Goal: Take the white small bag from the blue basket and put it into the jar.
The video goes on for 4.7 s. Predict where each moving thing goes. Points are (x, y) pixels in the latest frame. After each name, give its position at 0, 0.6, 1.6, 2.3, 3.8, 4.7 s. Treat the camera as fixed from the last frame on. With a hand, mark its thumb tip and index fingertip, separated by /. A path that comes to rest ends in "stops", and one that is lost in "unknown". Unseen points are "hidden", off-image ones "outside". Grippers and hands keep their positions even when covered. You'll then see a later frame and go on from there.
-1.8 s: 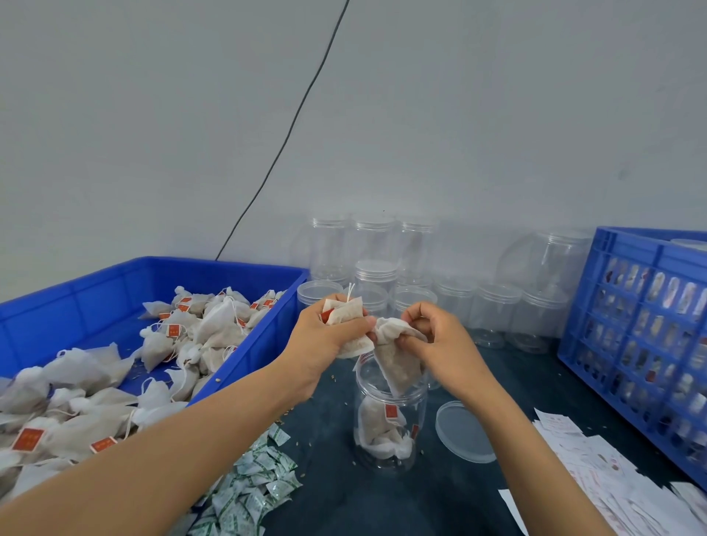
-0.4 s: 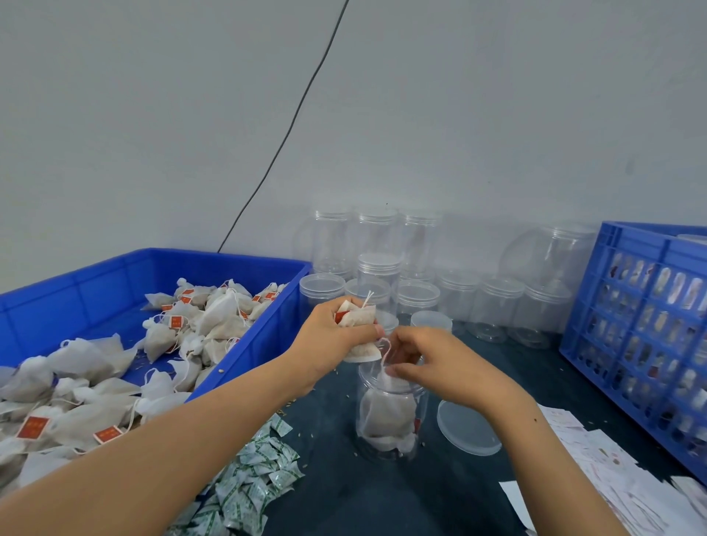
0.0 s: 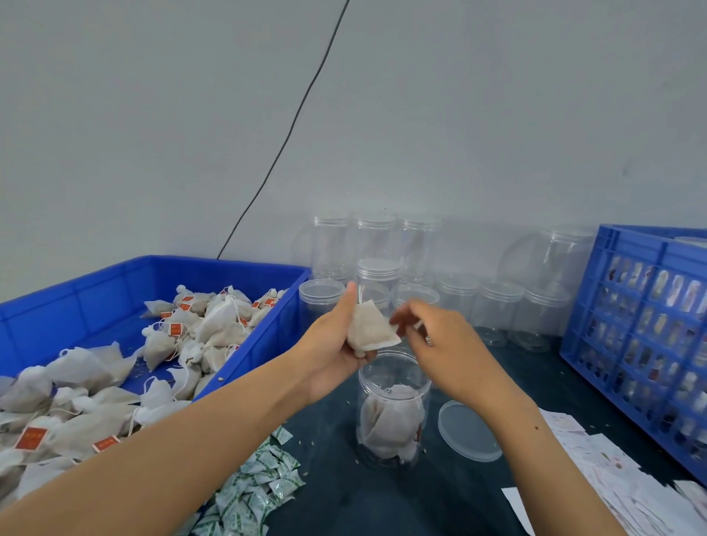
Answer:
white tea bag with red tag: (371, 329) (405, 338) (394, 415) hidden hidden hidden
white tea bag with red tag: (347, 317) (349, 313) (393, 337) (389, 416) (395, 412) (395, 412)
left hand: (360, 286)/(384, 308) (352, 306)/(363, 303) (377, 327)/(360, 308) (341, 350)/(353, 346) (289, 421)/(306, 417) (366, 325)/(375, 327)
right hand: (405, 325)/(386, 320) (400, 322)/(408, 311) (392, 329)/(400, 318) (399, 373)/(417, 392) (449, 320)/(423, 331) (464, 329)/(440, 341)

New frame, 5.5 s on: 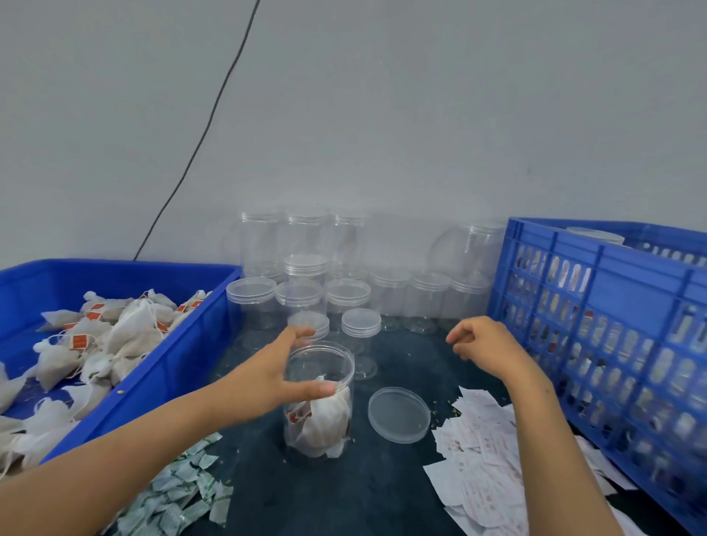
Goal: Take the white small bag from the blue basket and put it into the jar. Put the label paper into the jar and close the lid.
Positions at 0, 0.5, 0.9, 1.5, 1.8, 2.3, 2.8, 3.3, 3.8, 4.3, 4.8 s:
clear plastic jar: (318, 400) (324, 398) (324, 399) (325, 398) (324, 402) (326, 398) (328, 398) stops
white printed label paper: hidden hidden (481, 391) (340, 346) (340, 357) (331, 379) (334, 384) (339, 389) (336, 380) stops
left hand: (336, 391)/(328, 331) (346, 414)/(326, 324) (346, 411)/(325, 325) (343, 409)/(322, 320) (346, 410)/(325, 316) (343, 411)/(330, 311) (342, 415)/(330, 312) (339, 422)/(333, 343) (337, 422)/(326, 349) (342, 422)/(327, 356) (344, 422)/(322, 361)
right hand: (458, 347)/(446, 345) (455, 398)/(477, 381) (487, 388)/(486, 379) (335, 309)/(332, 334) (330, 354)/(323, 330) (331, 375)/(307, 376) (337, 378)/(310, 381) (346, 380)/(321, 388) (368, 352)/(324, 376) (373, 406)/(398, 377) (379, 445)/(374, 386)

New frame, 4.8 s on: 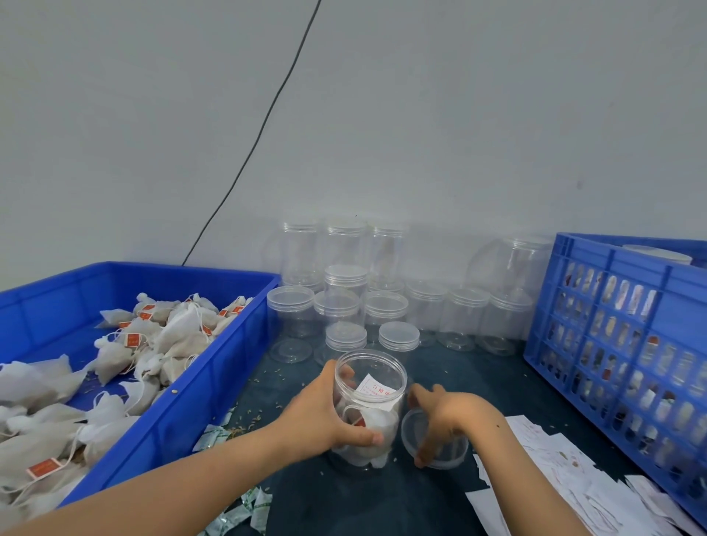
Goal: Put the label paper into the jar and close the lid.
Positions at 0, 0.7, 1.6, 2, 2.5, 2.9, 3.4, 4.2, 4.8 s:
clear plastic jar: (368, 408) (372, 374) (381, 366) (375, 366) (369, 381) (372, 374) (359, 376) (380, 386) (382, 374)
clear round jar lid: (434, 438) (401, 306) (407, 314) (400, 321) (398, 325) (395, 331) (398, 326) (409, 347) (407, 339)
white printed label paper: (376, 393) (381, 353) (407, 347) (408, 352) (411, 359) (411, 362) (411, 367) hidden hidden
left hand: (383, 439)/(360, 373) (387, 405)/(362, 338) (373, 390)/(374, 330) (379, 374)/(375, 329) (365, 377)/(378, 378) (380, 382)/(374, 338) (351, 334)/(395, 374) (385, 393)/(381, 356) (394, 397)/(374, 347)
right hand: (416, 466)/(410, 403) (381, 313)/(412, 315) (417, 343)/(400, 303) (393, 317)/(359, 309) (412, 322)/(374, 293) (384, 312)/(361, 308) (419, 326)/(380, 283) (379, 317)/(370, 304) (386, 327)/(377, 321)

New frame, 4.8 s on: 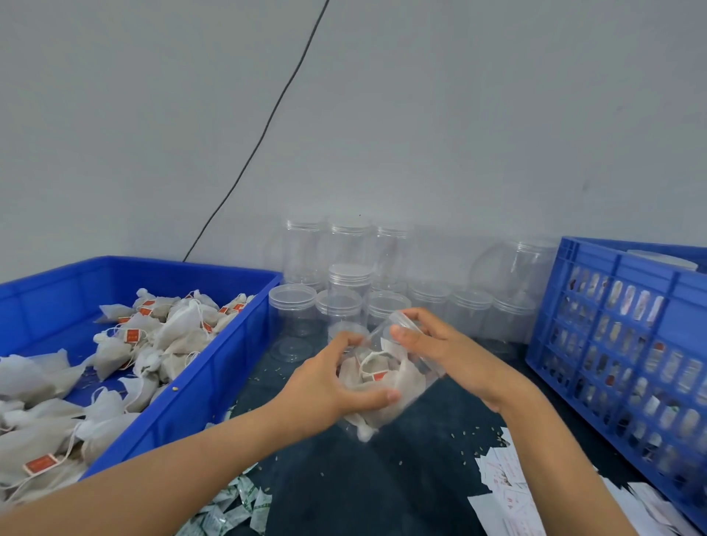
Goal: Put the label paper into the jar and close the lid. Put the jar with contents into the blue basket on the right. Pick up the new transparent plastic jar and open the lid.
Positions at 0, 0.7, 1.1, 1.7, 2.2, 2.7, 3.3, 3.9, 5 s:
clear plastic jar: (387, 376) (385, 360) (403, 336) (668, 214) outside outside hidden hidden hidden
clear round jar lid: (418, 340) (406, 319) (423, 286) (686, 161) outside hidden hidden hidden hidden
clear plastic jar: (392, 257) (392, 257) (392, 257) (392, 257) (392, 257) (392, 257) (392, 257) (392, 257) (409, 226)
clear round jar lid: (393, 231) (393, 231) (393, 231) (393, 231) (393, 231) (393, 231) (393, 231) (393, 231) (414, 202)
left hand: (399, 399)/(378, 347) (399, 398)/(376, 334) (431, 364)/(389, 317) (691, 224)/(621, 153) (702, 226)/outside outside (569, 259)/(569, 252) (325, 224)/(332, 218) (389, 215)/(381, 185)
right hand: (392, 328)/(382, 321) (381, 305)/(378, 290) (412, 266)/(426, 241) (661, 148)/(702, 116) outside outside (690, 215)/(665, 202) (429, 239)/(414, 231) (385, 219)/(437, 204)

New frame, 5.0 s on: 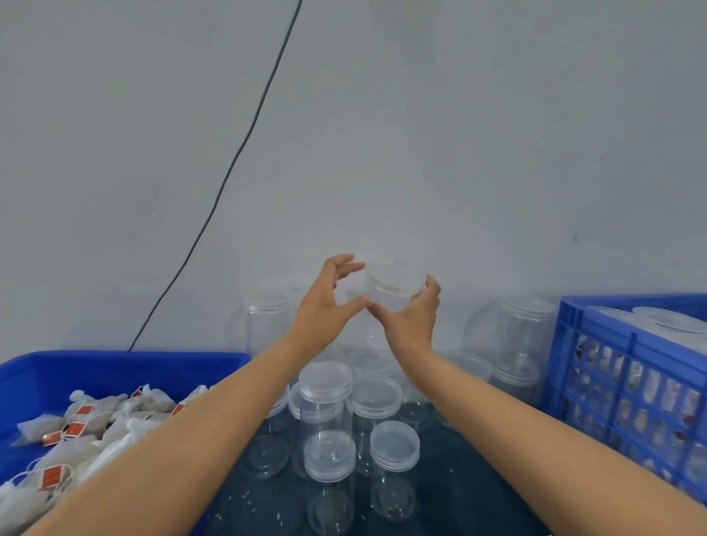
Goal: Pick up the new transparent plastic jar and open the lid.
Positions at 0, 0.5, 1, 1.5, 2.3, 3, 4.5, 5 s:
clear plastic jar: (392, 307) (417, 402) outside outside outside outside outside outside
clear round jar lid: (395, 277) (444, 345) (443, 533) outside outside outside outside outside
left hand: (368, 298)/(356, 261) (442, 469)/(376, 345) outside/(369, 505) outside outside outside outside outside
right hand: (364, 299)/(422, 273) (442, 363)/(441, 291) (381, 494)/(385, 501) outside/(372, 454) outside outside/(355, 514) outside outside

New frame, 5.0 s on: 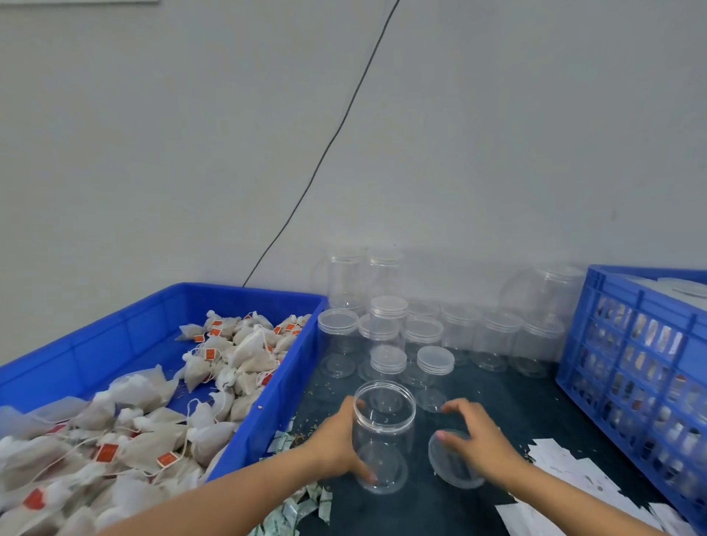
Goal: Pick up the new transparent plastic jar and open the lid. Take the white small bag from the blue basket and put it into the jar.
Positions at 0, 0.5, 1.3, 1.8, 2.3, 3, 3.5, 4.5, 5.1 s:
bunch of white tea bags: hidden hidden hidden hidden (132, 508) (190, 442) (192, 390) (330, 348) (367, 353)
left hand: (378, 478)/(370, 407) (243, 374)/(266, 363) (202, 430)/(218, 412) (181, 423)/(196, 413) (188, 422)/(202, 409) (173, 403)/(166, 413) (200, 365)/(208, 391) (331, 324)/(345, 327) (360, 341)/(365, 341)
right hand: (434, 435)/(437, 412) (367, 359)/(343, 352) (280, 354)/(260, 350) outside/(97, 497) (133, 532)/(119, 494) (161, 426)/(148, 424) (187, 370)/(182, 364) (332, 353)/(327, 321) (378, 355)/(379, 336)

